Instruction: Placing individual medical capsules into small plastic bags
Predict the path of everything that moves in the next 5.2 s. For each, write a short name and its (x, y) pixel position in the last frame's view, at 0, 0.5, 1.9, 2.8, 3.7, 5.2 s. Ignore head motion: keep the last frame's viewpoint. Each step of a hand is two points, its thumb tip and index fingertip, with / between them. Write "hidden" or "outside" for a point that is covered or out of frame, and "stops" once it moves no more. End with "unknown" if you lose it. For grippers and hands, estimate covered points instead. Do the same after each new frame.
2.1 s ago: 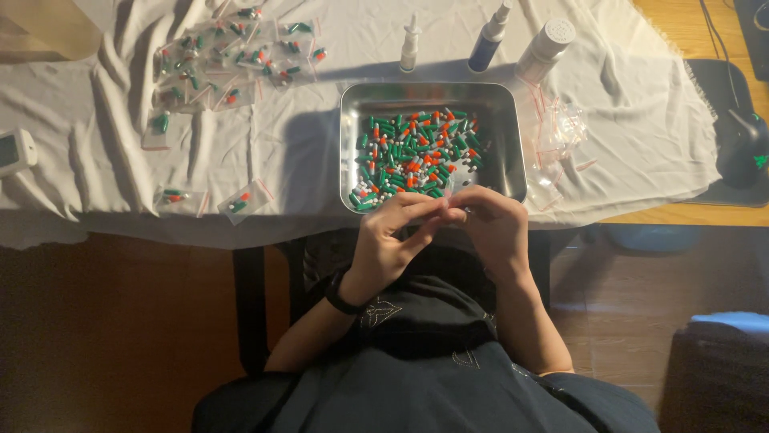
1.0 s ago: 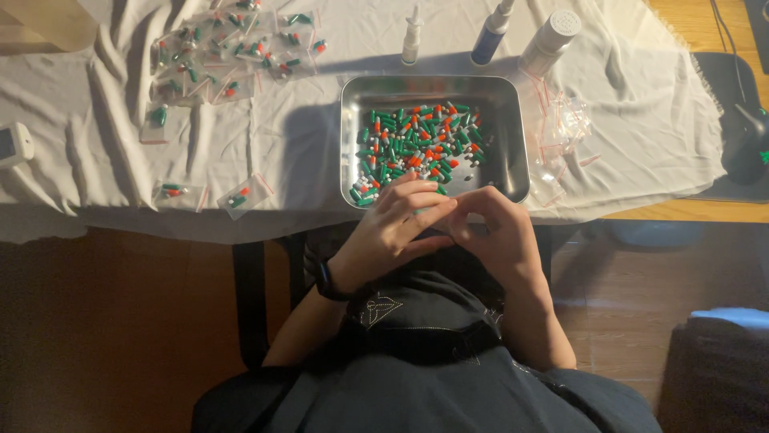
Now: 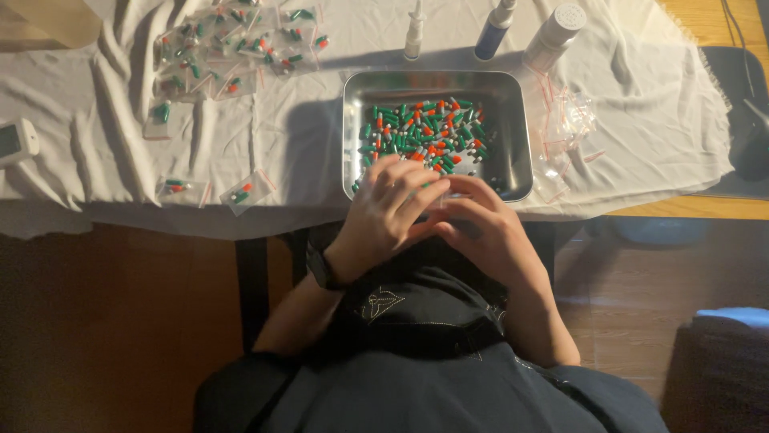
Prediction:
small clear zip bag: (435, 204) (435, 107) (508, 164) (554, 121) hidden hidden
small clear zip bag: (318, 45) (318, 45) (318, 45) hidden (307, 42) (451, 173)
left hand: (454, 223)/(451, 179) (424, 92)/(429, 96) (512, 167)/(498, 137) unknown
right hand: (433, 221)/(434, 204) (531, 166)/(522, 158) (506, 155)/(512, 158) (540, 130)/(541, 132) (581, 131)/(580, 138) (461, 188)/(464, 183)

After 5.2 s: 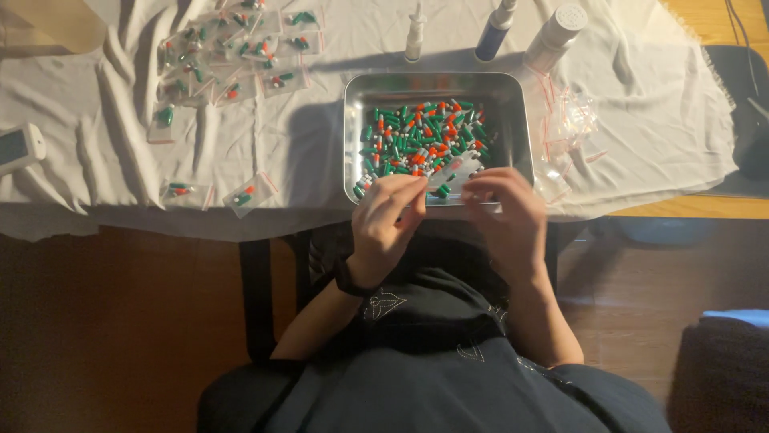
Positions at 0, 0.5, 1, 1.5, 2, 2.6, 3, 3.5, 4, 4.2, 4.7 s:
small clear zip bag: (452, 173) (446, 169) (461, 173) (460, 173) (462, 174) (447, 188) (460, 212) (450, 211) (432, 208) (419, 174) (438, 171)
left hand: (426, 193)/(429, 181) (443, 202)/(444, 189) (445, 203)/(442, 193) (448, 207)/(444, 197) (446, 207)/(445, 198) (451, 217)/(458, 204) (466, 233)/(468, 203) (460, 228)/(457, 197) (447, 220)/(447, 187) (429, 188)/(432, 159) (404, 115)/(396, 124)
right hand: (462, 188)/(464, 183) (434, 197)/(442, 192) (443, 195)/(447, 196) (439, 200)/(448, 200) (442, 200)/(447, 201) (453, 209)/(454, 213) (453, 216)/(459, 215) (450, 211)/(455, 208) (433, 224)/(431, 209) (461, 198)/(458, 177) (492, 173)/(498, 157)

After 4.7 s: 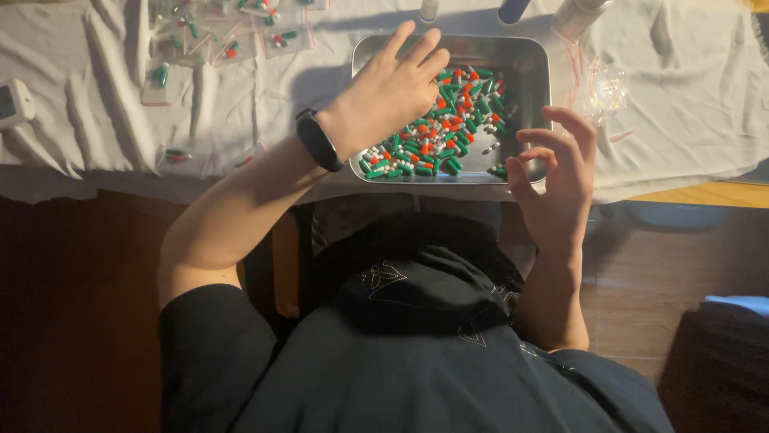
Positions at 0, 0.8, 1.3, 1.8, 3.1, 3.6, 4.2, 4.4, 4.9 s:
small clear zip bag: (455, 151) (495, 147) (598, 108) (587, 74) hidden hidden hidden hidden hidden
small clear zip bag: (306, 2) (306, 2) hidden hidden (486, 129) (497, 108) (492, 117) (491, 120) (486, 125)
left hand: (418, 86)/(409, 95) (500, 128)/(505, 121) unknown
right hand: (512, 154)/(521, 138) (492, 154)/(494, 147) (598, 107)/(598, 99) (566, 97)/(573, 95) (502, 133)/(504, 128) (490, 137)/(491, 136) (489, 144)/(490, 148) (487, 145)/(487, 153) (483, 160)/(483, 172)

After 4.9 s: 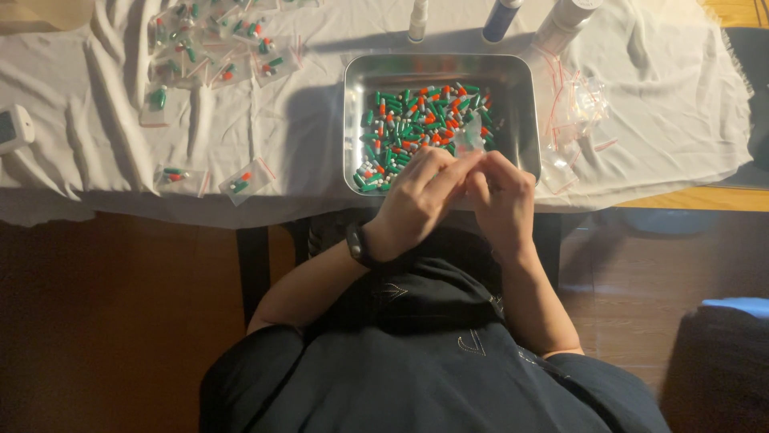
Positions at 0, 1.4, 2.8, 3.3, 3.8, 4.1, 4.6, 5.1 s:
small clear zip bag: (471, 135) (424, 104) (570, 140) (571, 100) hidden hidden hidden hidden
small clear zip bag: (273, 66) (273, 66) (273, 66) (279, 63) (284, 60) (286, 59) (458, 170) (476, 170)
left hand: (468, 169)/(480, 155) (418, 90)/(425, 94) (483, 141)/(494, 88) (320, 58)/(314, 38) (298, 66)/(281, 54) (307, 71)/(288, 59) (466, 188)/(466, 137) (463, 210)/(466, 187)
right hand: (472, 168)/(473, 181) (497, 156)/(492, 155) (552, 138)/(560, 130) (559, 119)/(550, 120) (569, 113)/(565, 114) (576, 113)/(572, 117) (482, 161)/(478, 154) (456, 196)/(467, 184)

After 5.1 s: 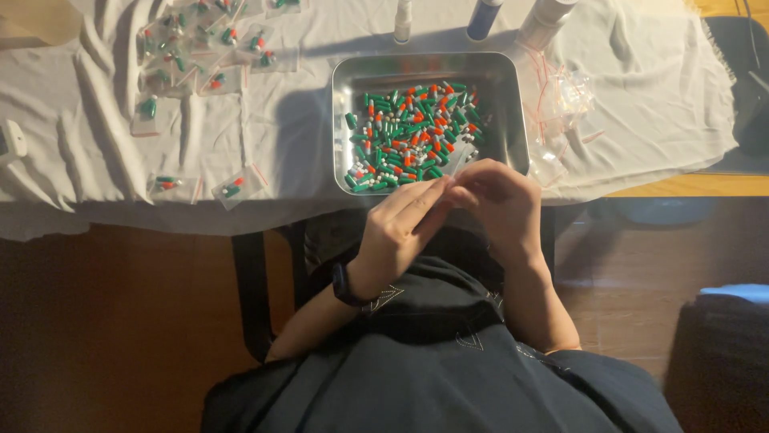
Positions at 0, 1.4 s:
small clear zip bag: (458, 161) (451, 187)
right hand: (443, 190)/(454, 178) (450, 199)/(453, 204)

